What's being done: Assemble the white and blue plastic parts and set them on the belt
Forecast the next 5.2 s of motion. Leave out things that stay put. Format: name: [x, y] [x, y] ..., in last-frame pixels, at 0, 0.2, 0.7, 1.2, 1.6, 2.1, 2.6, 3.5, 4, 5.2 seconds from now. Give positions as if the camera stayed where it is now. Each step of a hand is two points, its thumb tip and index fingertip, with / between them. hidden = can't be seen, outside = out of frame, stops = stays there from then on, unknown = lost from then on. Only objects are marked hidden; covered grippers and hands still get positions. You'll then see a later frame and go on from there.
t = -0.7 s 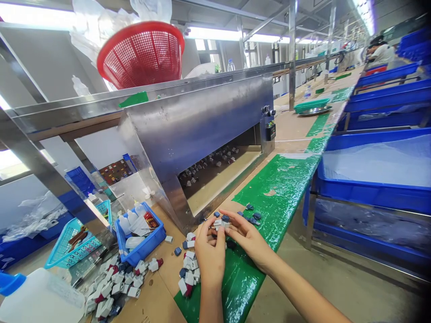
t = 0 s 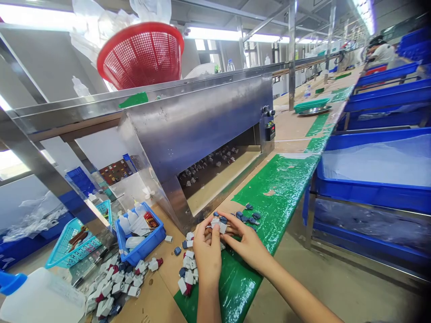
white plastic part: [215, 223] [215, 223] [216, 223] [216, 224] [216, 225] [216, 224] [217, 226] [220, 226] [225, 219] [217, 228]
left hand: [215, 223]/[212, 217] [217, 223]/[213, 218] [218, 223]/[215, 218] [210, 222]/[212, 218] [210, 223]/[216, 219] [214, 223]/[216, 218] [224, 227]/[218, 220] [227, 228]/[225, 223] [221, 224]/[222, 219] [221, 229]/[217, 221]
right hand: [221, 234]/[215, 212] [223, 235]/[217, 211] [225, 234]/[220, 213] [225, 234]/[219, 213] [225, 234]/[219, 215] [225, 234]/[219, 213] [226, 235]/[218, 210] [222, 236]/[218, 215] [222, 229]/[220, 217] [229, 223]/[222, 220]

